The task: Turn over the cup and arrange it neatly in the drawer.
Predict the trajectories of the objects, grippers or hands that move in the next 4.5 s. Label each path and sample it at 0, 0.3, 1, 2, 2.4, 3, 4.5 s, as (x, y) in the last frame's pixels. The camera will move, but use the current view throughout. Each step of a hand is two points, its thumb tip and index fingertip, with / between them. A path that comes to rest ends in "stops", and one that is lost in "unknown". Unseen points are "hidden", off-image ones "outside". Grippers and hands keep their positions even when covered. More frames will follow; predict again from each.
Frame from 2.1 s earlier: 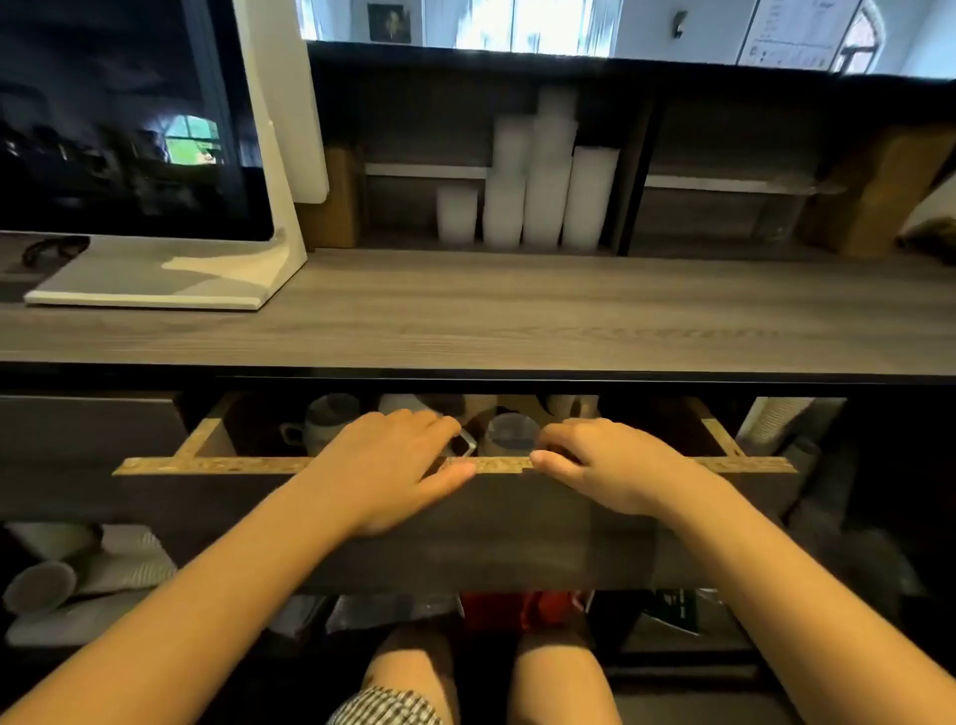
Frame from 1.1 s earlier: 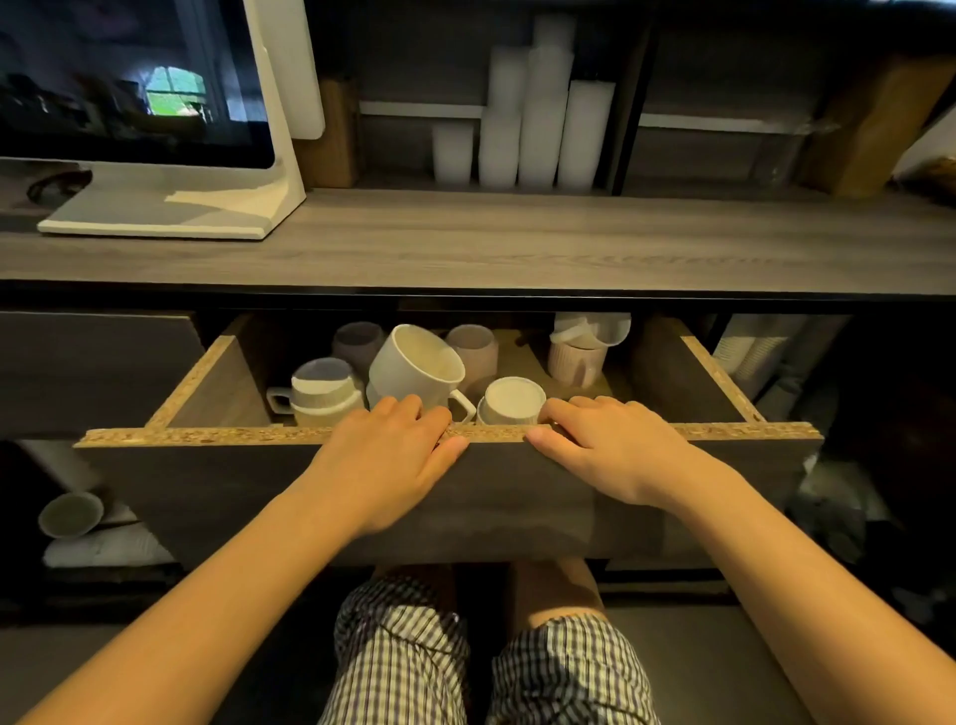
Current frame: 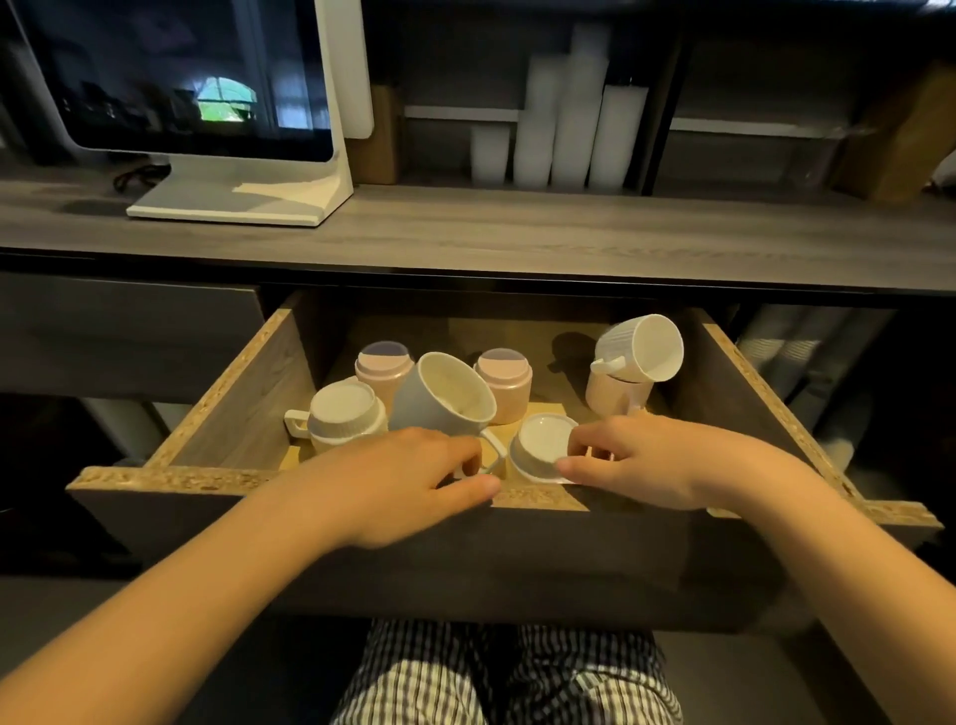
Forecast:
pink ribbed cup: (384, 369) (384, 369) (384, 369) (385, 384) (390, 390) (379, 346) (363, 360)
left hand: (506, 477)/(492, 471) (474, 371)/(472, 356) (385, 370)/(379, 347) (371, 394)/(367, 393) (364, 394)/(362, 390) (391, 342)/(384, 350) (352, 357)/(356, 358)
right hand: (539, 453)/(551, 459) (507, 371)/(512, 372) (434, 351)/(434, 343) (387, 405)/(367, 359) (388, 405)/(379, 367) (400, 364)/(387, 317) (372, 381)/(371, 343)

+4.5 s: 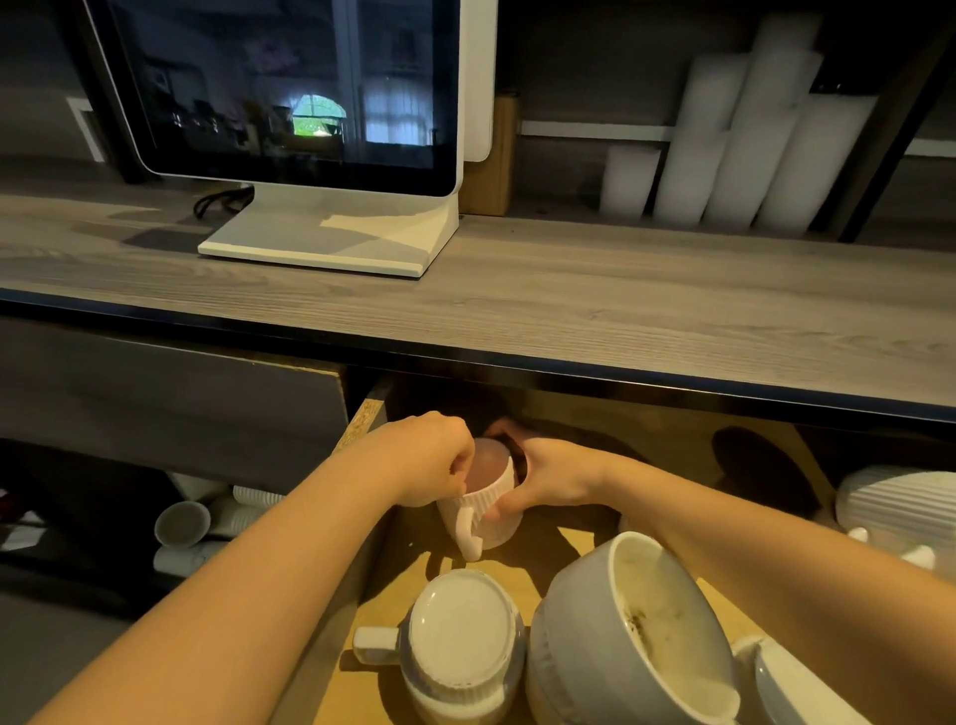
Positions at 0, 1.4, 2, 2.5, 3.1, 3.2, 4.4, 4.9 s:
pink ribbed cup: (481, 496) (496, 510) (504, 527) (499, 536) (499, 536) (499, 536) (485, 482) (501, 516)
pink ribbed cup: (677, 536) (677, 536) (668, 520) (589, 461) (578, 472) (580, 477) (584, 491) (587, 486)
left hand: (461, 477)/(465, 479) (514, 469)/(519, 430) (540, 476)/(539, 446) (552, 464)/(546, 456) (570, 457)/(570, 455) (578, 467)/(577, 465) (486, 484)/(478, 441) (552, 476)/(550, 437)
right hand: (483, 511)/(479, 442) (594, 475)/(584, 454) (618, 513)/(642, 463) (589, 451)/(611, 414) (558, 485)/(567, 419) (554, 486)/(564, 417) (587, 520)/(574, 461) (641, 504)/(616, 449)

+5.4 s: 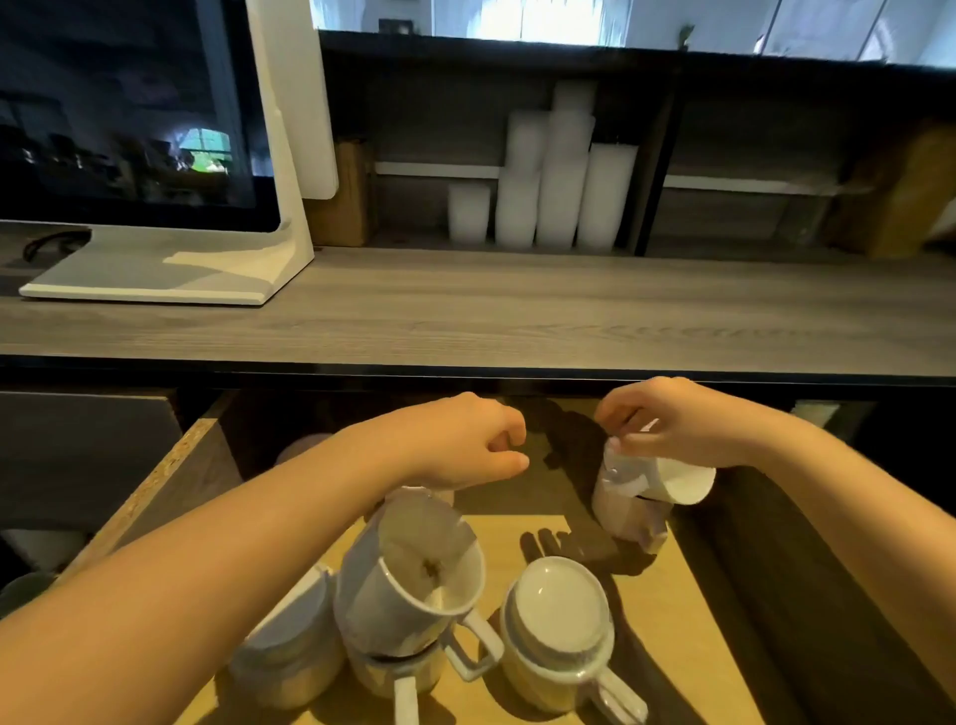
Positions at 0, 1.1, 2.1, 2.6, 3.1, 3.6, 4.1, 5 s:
small white ribbed cup: (660, 472) (667, 450) (548, 474) (518, 471) (514, 469) (537, 480) stops
pink ribbed cup: (630, 511) (630, 511) (630, 511) (630, 511) (630, 511) (630, 511) (637, 492) (645, 489)
left hand: (532, 454)/(531, 434) (634, 508)/(632, 464) (435, 475)/(430, 441) (437, 479)/(424, 454) (439, 472)/(423, 457) (487, 460)/(481, 431) (600, 495)/(601, 462) (543, 482)/(534, 448)
right hand: (603, 440)/(585, 415) (648, 480)/(658, 396) (541, 501)/(537, 427) (528, 497)/(504, 453) (523, 494)/(499, 447) (609, 466)/(576, 423) (637, 507)/(627, 462) (575, 495)/(560, 462)

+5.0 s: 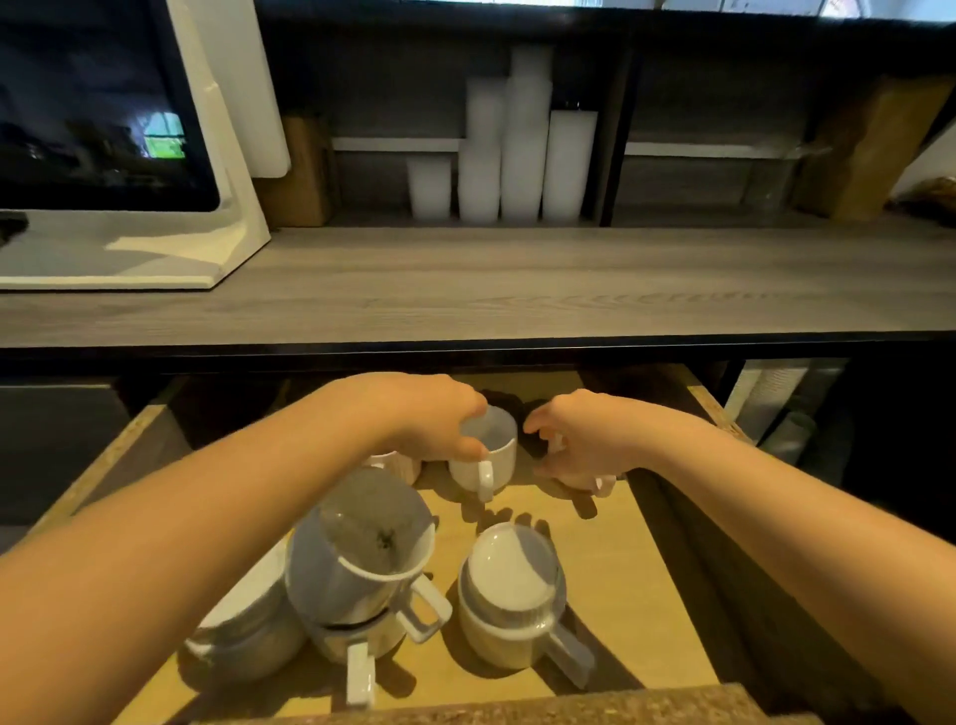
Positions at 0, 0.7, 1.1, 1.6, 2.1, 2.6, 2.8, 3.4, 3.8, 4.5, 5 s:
large stained white mug: (363, 546) (304, 567) (313, 524) (591, 469) (660, 536) (648, 575) (645, 574) (635, 581) stops
large white mug with ribbed base: (512, 593) (512, 593) (512, 593) (512, 593) (512, 593) (509, 602) (509, 599) (502, 552) (480, 461) (491, 461) (498, 566)
large white mug: (356, 631) (356, 631) (356, 631) (356, 631) (356, 631) (356, 631) (356, 631) (356, 631) (356, 631) (356, 631) (347, 593)
left hand: (491, 452)/(486, 420) (321, 597)/(348, 499) (351, 533)/(375, 461) (556, 472)/(553, 414) (544, 583)/(555, 498) (537, 598)/(541, 526) (534, 614)/(540, 528) (516, 581)/(532, 488) (459, 515)/(469, 415) (462, 529)/(464, 428) (405, 571)/(412, 527)
right hand: (528, 463)/(515, 432) (382, 588)/(323, 451) (383, 551)/(345, 410) (591, 495)/(563, 360) (622, 557)/(620, 457) (617, 599)/(619, 505) (613, 598)/(615, 501) (593, 497)/(584, 460) (531, 418)/(514, 422) (520, 475)/(494, 415) (481, 594)/(470, 484)

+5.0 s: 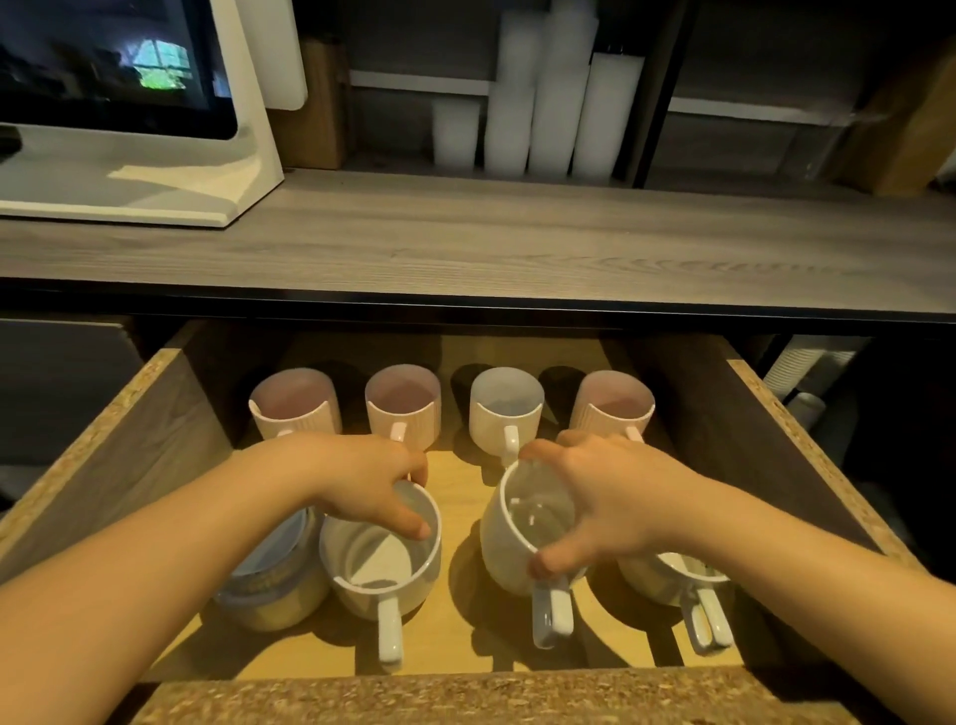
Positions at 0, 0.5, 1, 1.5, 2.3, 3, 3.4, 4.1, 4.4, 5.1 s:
large white mug with ribbed base: (535, 531) (520, 550) (516, 542) (511, 551) stops
large white mug with ribbed base: (275, 573) (275, 573) (275, 573) (275, 573) (247, 533) (234, 417) (251, 414) (238, 541) (231, 544) (236, 536)
left hand: (434, 531)/(437, 487) (438, 529)/(434, 492) (438, 525)/(435, 492) (356, 502)/(369, 460) (277, 540)/(305, 463) (166, 425)/(276, 377) (215, 343)/(232, 336) (183, 396)/(187, 353) (180, 396)/(188, 354) (263, 448)/(263, 411)
right hand: (517, 558)/(503, 447) (494, 585)/(479, 467) (488, 572)/(481, 460) (415, 520)/(407, 448) (371, 471)/(374, 444) (300, 492)/(298, 331) (261, 457)/(282, 337) (187, 572)/(256, 479) (176, 568)/(258, 490) (298, 496)/(311, 441)

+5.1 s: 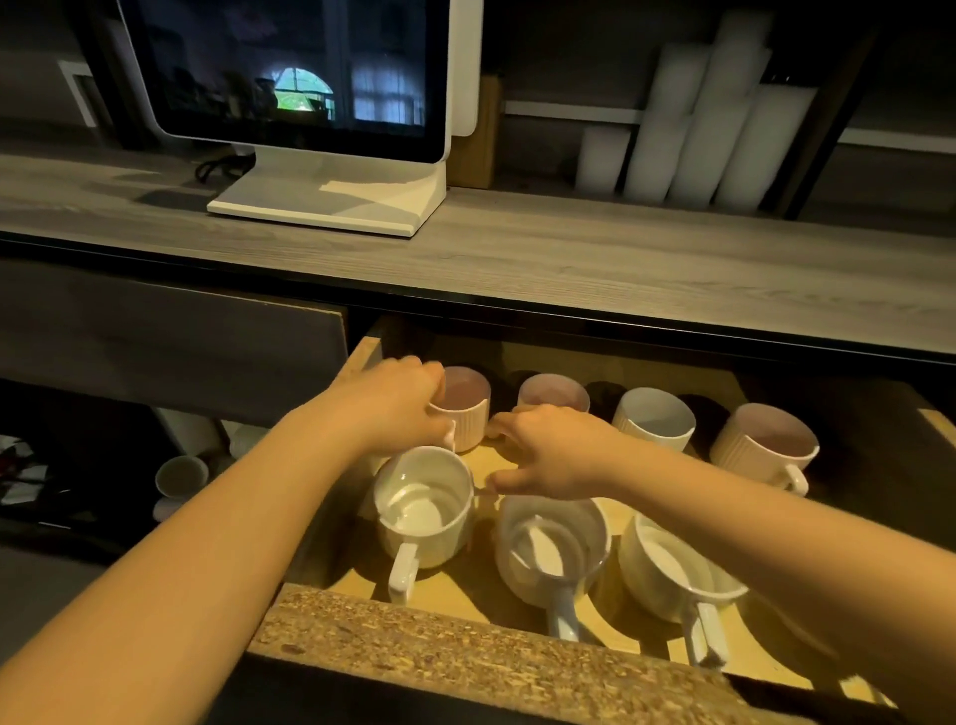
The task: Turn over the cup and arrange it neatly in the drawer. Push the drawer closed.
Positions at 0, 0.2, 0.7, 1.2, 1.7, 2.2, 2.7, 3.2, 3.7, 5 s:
wooden drawer: (597, 553) (597, 553) (597, 553) (597, 553) (597, 553) (597, 553) (582, 539) (582, 510) (578, 459) (581, 432)
large white mug: (553, 549) (551, 544) (548, 544) (550, 538) (602, 543) (602, 543) (602, 543) (602, 543) hidden hidden
large white mug with ribbed base: (423, 505) (422, 513) (425, 513) (425, 509) (447, 527) (447, 527) (447, 527) (447, 527) (447, 527) hidden
left hand: (455, 432)/(448, 399) (468, 523)/(474, 443) (448, 537)/(468, 447) (441, 538)/(470, 445) (513, 487)/(518, 434) (740, 615)/(744, 549) (741, 676)/(660, 604) (694, 552)/(608, 535) (644, 417)/(613, 341) (626, 368)/(604, 314)
right hand: (480, 479)/(482, 432) (530, 540)/(512, 455) (523, 571)/(517, 471) (508, 557)/(522, 479) (565, 476)/(563, 434) (785, 636)/(736, 556) (820, 668)/(772, 618) (797, 555)/(777, 555) (681, 424)/(698, 349) (664, 361)/(695, 332)

